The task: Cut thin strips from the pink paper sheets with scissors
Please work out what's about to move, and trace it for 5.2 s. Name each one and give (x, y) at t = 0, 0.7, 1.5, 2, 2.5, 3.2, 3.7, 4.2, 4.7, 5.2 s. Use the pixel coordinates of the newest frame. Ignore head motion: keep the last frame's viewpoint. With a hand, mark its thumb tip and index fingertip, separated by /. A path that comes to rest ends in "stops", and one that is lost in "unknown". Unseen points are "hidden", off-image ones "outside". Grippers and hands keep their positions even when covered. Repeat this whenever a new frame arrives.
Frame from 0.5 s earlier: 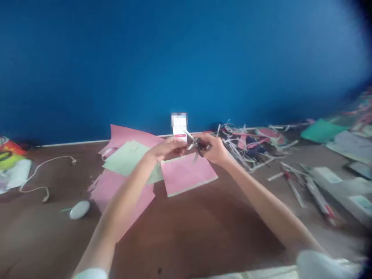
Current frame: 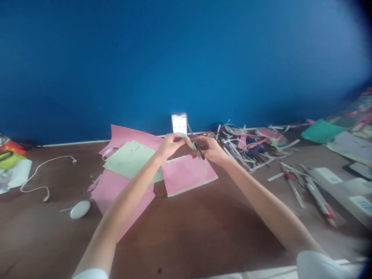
pale green paper strip: (190, 143) (188, 143) (188, 144) (187, 144) (187, 145) (189, 147) (189, 144) (201, 159) (188, 143) (188, 145)
left hand: (190, 139)/(190, 142) (186, 138)/(186, 138) (186, 138)/(186, 139) (186, 139)/(186, 142) (187, 140)/(186, 143) (189, 144)/(189, 144) (192, 146)/(193, 141) (190, 146)/(187, 148) (186, 138)/(185, 139) (186, 138)/(186, 140)
right hand: (193, 154)/(190, 141) (192, 153)/(189, 146) (192, 152)/(189, 148) (193, 153)/(190, 147) (194, 152)/(190, 149) (194, 152)/(190, 144) (193, 153)/(193, 141) (195, 153)/(192, 143) (192, 153)/(192, 147) (192, 154)/(191, 150)

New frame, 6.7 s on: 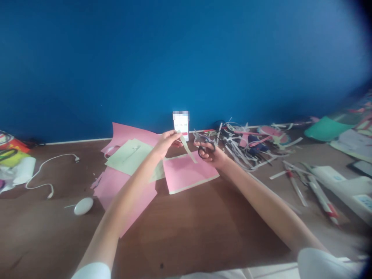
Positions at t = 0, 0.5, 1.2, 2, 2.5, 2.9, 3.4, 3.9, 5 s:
black-handled scissors: (203, 145) (199, 152) (204, 142) (206, 148) hidden hidden hidden hidden hidden
pale green paper strip: (187, 147) (189, 145) (184, 143) (189, 144) (191, 146) (197, 159) (193, 161) (193, 155) (199, 159)
pink paper sheet with green border: (190, 171) (190, 171) (190, 171) (190, 171) (190, 171) (192, 172) (188, 175) (185, 177) (185, 179)
left hand: (183, 134)/(183, 137) (190, 141)/(192, 142) (178, 133)/(178, 135) (184, 134)/(182, 135) (186, 144)/(184, 144) (188, 151)/(185, 152) (187, 157)/(185, 157) (186, 155)/(184, 156) (191, 159)/(190, 160)
right hand: (202, 145)/(196, 145) (199, 152)/(193, 151) (198, 145)/(202, 139) (207, 143)/(204, 142) (197, 149)/(200, 155) (207, 149)/(208, 155) (201, 164)/(200, 165) (201, 157)/(204, 159) (210, 161)/(215, 162)

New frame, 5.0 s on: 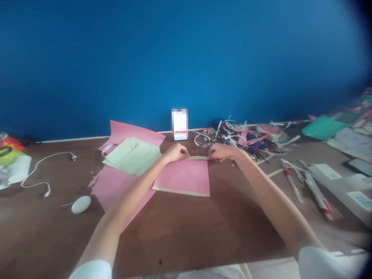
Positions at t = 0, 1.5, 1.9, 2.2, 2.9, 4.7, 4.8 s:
pink paper sheet with green border: (184, 176) (184, 176) (184, 176) (184, 176) (184, 176) (185, 163) (198, 175)
left hand: (189, 157)/(188, 158) (189, 157)/(187, 157) (190, 157)/(198, 160) (187, 162)/(195, 165) (195, 162)/(192, 155) (226, 195)/(246, 191) (214, 164)/(223, 156)
right hand: (208, 159)/(213, 160) (208, 162)/(214, 162) (209, 162)/(214, 162) (209, 162)/(215, 163) (210, 158)/(204, 156) (205, 148)/(201, 151) (205, 149)/(202, 152)

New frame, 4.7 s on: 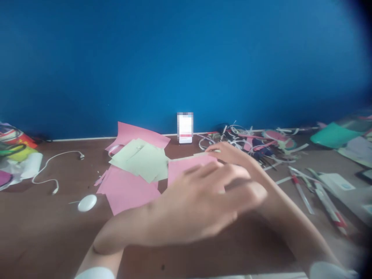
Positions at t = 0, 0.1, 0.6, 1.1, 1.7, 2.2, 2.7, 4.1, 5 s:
black-handled scissors: hidden hidden hidden hidden hidden hidden (216, 140) (206, 139) (203, 150)
pale green paper strip: (201, 154) (201, 154) (203, 153) (202, 154) (203, 151) (199, 135) (198, 128) (201, 143) (196, 146)
pink paper sheet with green border: (189, 166) (203, 179) (197, 176) (193, 176) (194, 179) (180, 163) (179, 161) (191, 170) (195, 182)
left hand: (234, 199)/(255, 196) (220, 168)/(230, 161) (198, 154)/(197, 156) (196, 157)/(194, 158) (197, 157)/(193, 158) (188, 144)/(189, 148) (187, 141)/(179, 146) (206, 159)/(201, 160) (195, 153)/(196, 147)
right hand: (210, 152)/(205, 154) (211, 153)/(207, 156) (212, 151)/(209, 153) (212, 154)/(207, 155) (217, 145)/(212, 144) (223, 151)/(216, 147) (221, 148)/(213, 140) (203, 149)/(204, 141) (206, 158)/(199, 149)

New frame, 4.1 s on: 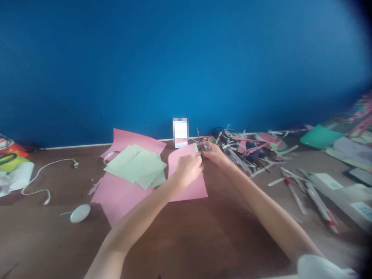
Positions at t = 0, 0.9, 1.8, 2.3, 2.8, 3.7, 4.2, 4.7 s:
black-handled scissors: (201, 144) (198, 155) (210, 152) (216, 159) (218, 161) (213, 162) stops
pale green paper strip: (196, 148) (191, 151) (192, 158) (187, 160) (189, 160) (192, 163) stops
pink paper sheet with green border: (187, 175) (191, 188) (184, 186) (171, 189) (171, 193) (171, 196) stops
left hand: (201, 164)/(197, 165) (190, 158)/(191, 152) (186, 150)/(182, 144) (185, 156)/(190, 147) (188, 158)/(194, 147) (190, 161)/(198, 150) stops
right hand: (198, 153)/(199, 146) (201, 162)/(194, 153) (214, 157)/(204, 152) (217, 167)/(208, 160) (220, 168)/(210, 163) stops

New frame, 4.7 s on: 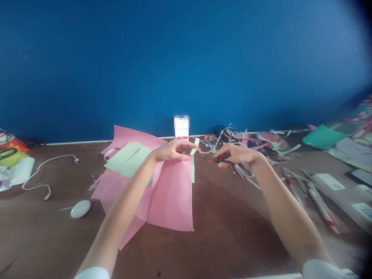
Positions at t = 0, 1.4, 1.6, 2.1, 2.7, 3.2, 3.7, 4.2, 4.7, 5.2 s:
black-handled scissors: (214, 160) (213, 161) (213, 161) (213, 162) (215, 159) (202, 145) (197, 149) (198, 148) (207, 151) (206, 151)
pale green paper strip: (193, 161) (194, 164) (194, 164) (193, 172) (190, 166) (194, 162) (196, 160) (197, 158) (191, 146) (186, 138)
pink paper sheet with green border: (171, 194) (173, 195) (173, 195) (171, 195) (171, 189) (177, 185) (181, 182) (184, 183) (186, 171) (187, 164)
left hand: (191, 159)/(201, 148) (192, 161)/(202, 149) (192, 162)/(202, 149) (192, 163)/(203, 147) (188, 159)/(192, 145) (189, 152)/(192, 141) (190, 145)/(191, 140) (190, 145)/(193, 143) (186, 145)/(186, 144) (182, 139)/(184, 139)
right hand: (220, 167)/(210, 163) (220, 168)/(210, 166) (219, 167)/(211, 166) (217, 168)/(210, 166) (218, 165)/(210, 162) (198, 156)/(197, 149) (195, 157)/(194, 150) (197, 157)/(196, 149) (201, 153)/(199, 148) (204, 157)/(198, 150)

